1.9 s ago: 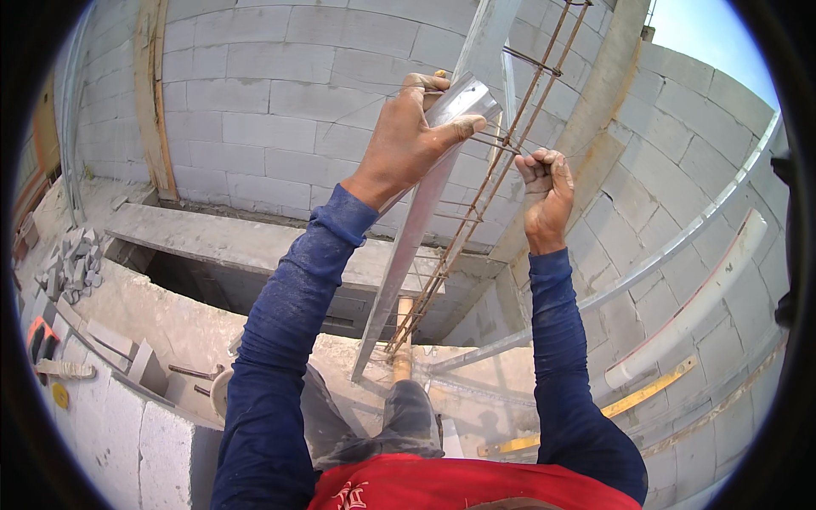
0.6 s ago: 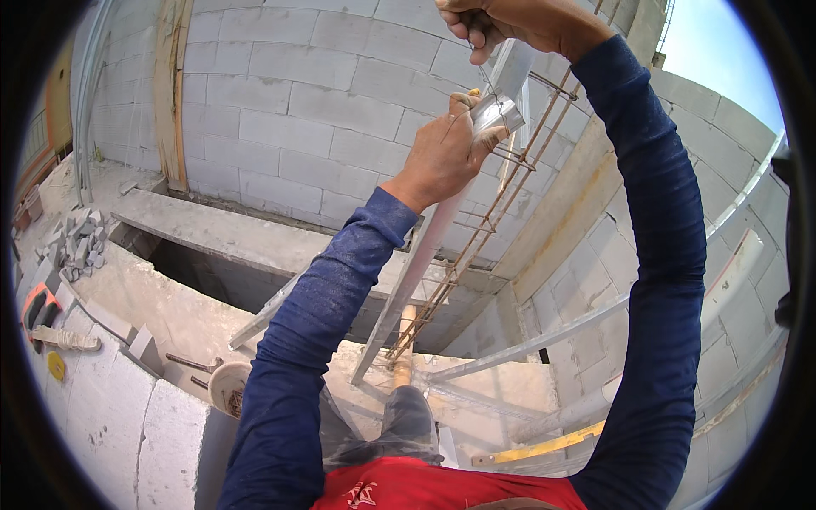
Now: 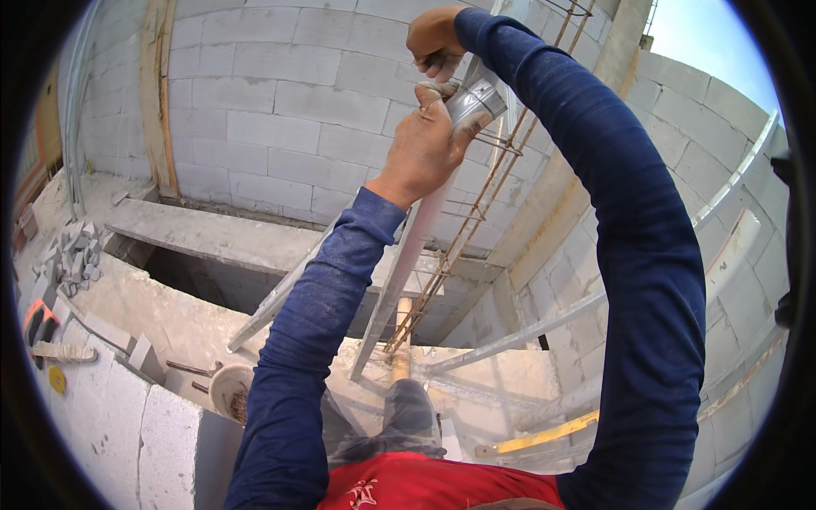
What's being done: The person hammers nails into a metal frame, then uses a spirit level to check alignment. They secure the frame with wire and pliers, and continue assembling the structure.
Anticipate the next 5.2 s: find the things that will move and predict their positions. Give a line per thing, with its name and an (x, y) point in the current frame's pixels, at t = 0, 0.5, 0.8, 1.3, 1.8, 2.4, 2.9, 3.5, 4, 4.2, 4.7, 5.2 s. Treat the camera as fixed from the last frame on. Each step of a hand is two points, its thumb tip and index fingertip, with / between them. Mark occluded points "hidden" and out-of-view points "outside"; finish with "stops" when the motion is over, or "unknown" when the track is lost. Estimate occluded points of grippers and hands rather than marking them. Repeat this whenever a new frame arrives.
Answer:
thin tie wire: (474, 97) (463, 89) (451, 87) (462, 96) (472, 101) (465, 105) (483, 109) (484, 110) (489, 114) (480, 108) (490, 104) (496, 112)
short galvanized metal channel brace: (319, 255) (320, 252) (309, 262) (286, 292) (261, 324) (462, 106) (370, 187) (481, 100) (280, 289) (266, 305) (322, 240) (332, 228)
left hand: (485, 121)/(443, 105) (485, 121)/(439, 98) (486, 124)/(441, 98) (483, 122)/(444, 91) (486, 124)/(442, 90) (479, 123)/(439, 86) (475, 118)/(455, 85) (469, 117)/(475, 100) (481, 121)/(486, 105) (482, 130)/(486, 110) (481, 120)/(485, 102) (483, 118)/(486, 105)
right hand: (417, 54)/(415, 69) (422, 55)/(430, 61) (419, 64)/(426, 64) (408, 65)/(419, 63) (496, 93)/(474, 87) (453, 126)/(449, 117) (498, 129)/(508, 140) (495, 129)/(509, 144) (487, 138)/(499, 143) (487, 117)/(493, 107) (498, 85)/(495, 113) (505, 109)/(492, 122)

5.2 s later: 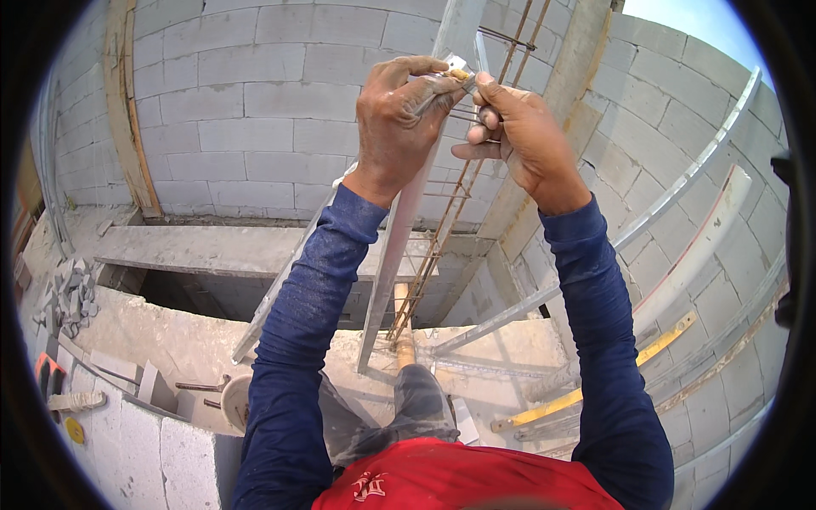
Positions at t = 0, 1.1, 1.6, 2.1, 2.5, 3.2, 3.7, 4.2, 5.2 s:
yellow spirit level: (574, 398) (574, 398) (574, 398) (612, 363) (607, 345) (446, 162) (393, 157) (401, 137) (387, 174)
thin tie wire: (469, 87) hidden hidden hidden hidden (442, 81) stops
short galvanized metal channel brace: (312, 229) (301, 225) (318, 220) (342, 213) (348, 201) (352, 193) (360, 200) stops
left hand: (456, 95)/(457, 81) (332, 61)/(344, 55) unknown
right hand: (478, 82)/(466, 97) (413, 80)/(415, 86) (615, 328)/(623, 333) (600, 379)/(600, 389) (607, 362)/(604, 367) (418, 240)/(427, 230) (393, 242)/(401, 239) (410, 219)/(413, 216) (386, 260)/(387, 247)

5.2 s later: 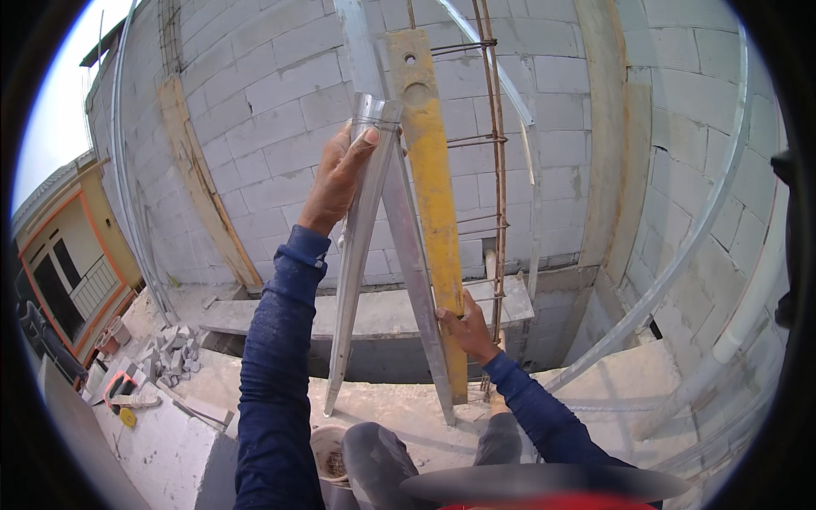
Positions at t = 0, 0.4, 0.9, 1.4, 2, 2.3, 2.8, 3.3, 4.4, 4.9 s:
yellow spirit level: (437, 223) (452, 188) (458, 42) outside outside outside outside outside outside outside
short galvanized metal channel brace: (353, 255) (352, 258) (355, 246) (366, 241) (368, 250) (367, 251) (362, 259) (362, 241) (398, 229) (397, 238)
left hand: (373, 131)/(386, 131) (377, 135)/(391, 133) (387, 139)/(396, 139) (400, 175)/(394, 159) (407, 189)/(401, 178) (409, 196)/(403, 187) (409, 212)/(400, 198) (405, 194)/(397, 190) (413, 224)/(406, 216) (415, 229)/(409, 220)
right hand: (437, 309)/(442, 295) (447, 279)/(448, 269) (436, 6)/(444, 24) outside outside outside outside outside outside outside

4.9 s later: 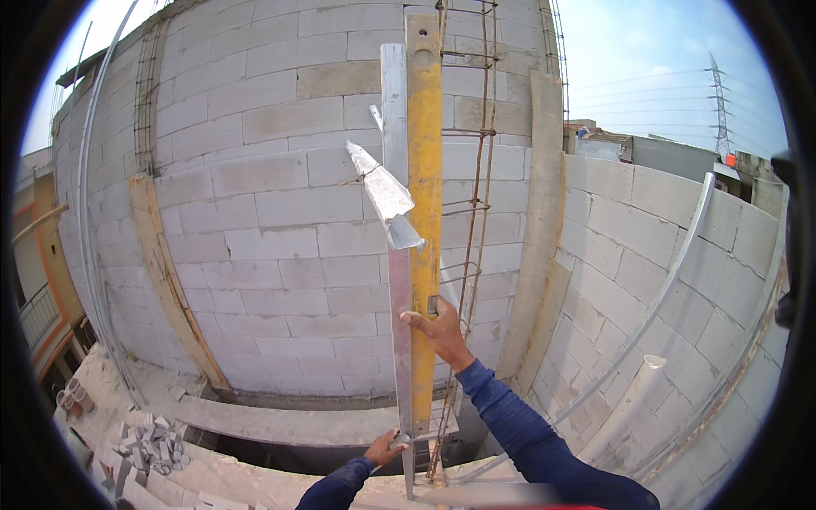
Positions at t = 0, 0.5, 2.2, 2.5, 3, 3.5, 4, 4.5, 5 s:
yellow spirit level: (425, 249) (427, 252) (426, 252) (426, 253) (427, 253) (426, 254) (430, 272) (443, 340) (541, 385)
short galvanized metal channel brace: (396, 444) (398, 442) (399, 442) (400, 442) (399, 442) (399, 442) (400, 442) (401, 444) (380, 462)
right hand: (403, 314)/(410, 300) (403, 315)/(411, 304) (405, 316)/(411, 303) (404, 316)/(411, 303) (404, 315)/(412, 304) (403, 315)/(411, 301) (420, 294)/(416, 295) (455, 284)/(450, 291) (544, 374)/(543, 369)

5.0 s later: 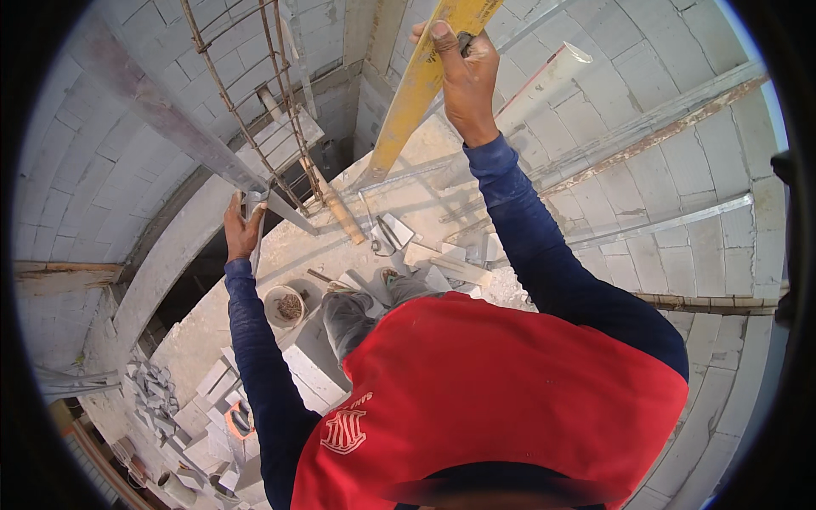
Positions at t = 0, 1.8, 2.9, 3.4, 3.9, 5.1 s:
yellow spirit level: (440, 51) (393, 275) stops
pliers with orange-banded handles: (388, 233) (388, 233) (321, 221) (297, 262) (292, 253) (297, 262)
short galvanized metal channel brace: (256, 236) (244, 243) (247, 220) (248, 210) (250, 207) (249, 202)
left hand: (263, 205)/(241, 190) (195, 202)/(193, 184) (257, 178)/(238, 151) (259, 175)/(240, 150) (261, 174)/(244, 153) (262, 171)/(240, 145)
right hand: (440, 35)/(432, 28) (396, 221)/(406, 211) (349, 160)/(338, 141) (328, 169)/(306, 158) (333, 165)/(313, 153) (333, 174)/(328, 179)

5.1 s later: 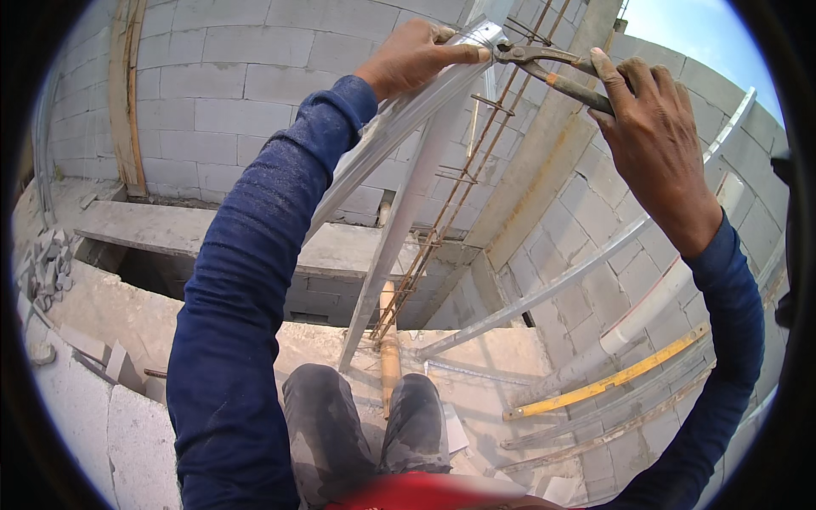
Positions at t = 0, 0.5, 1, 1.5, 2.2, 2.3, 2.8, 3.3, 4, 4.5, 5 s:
pliers with orange-banded handles: (551, 69) (560, 110) (560, 107) (547, 79) (540, 75) (540, 81) (547, 73) (534, 68) (547, 110) (539, 68) (537, 67)
short galvanized metal channel brace: (380, 147) (378, 145) (379, 146) (373, 149) (369, 151) (370, 150) (363, 154) (366, 153) (366, 150) (365, 156) (365, 157)
right hand: (602, 102)/(612, 77) (577, 157)/(591, 148) (566, 118)/(589, 148) (582, 100)/(590, 84) (559, 96)/(570, 93) (554, 122)/(573, 124) (582, 98)/(590, 73) (549, 73)/(556, 59) (557, 159)/(567, 153) (562, 67)/(572, 57) (559, 69)/(565, 55)

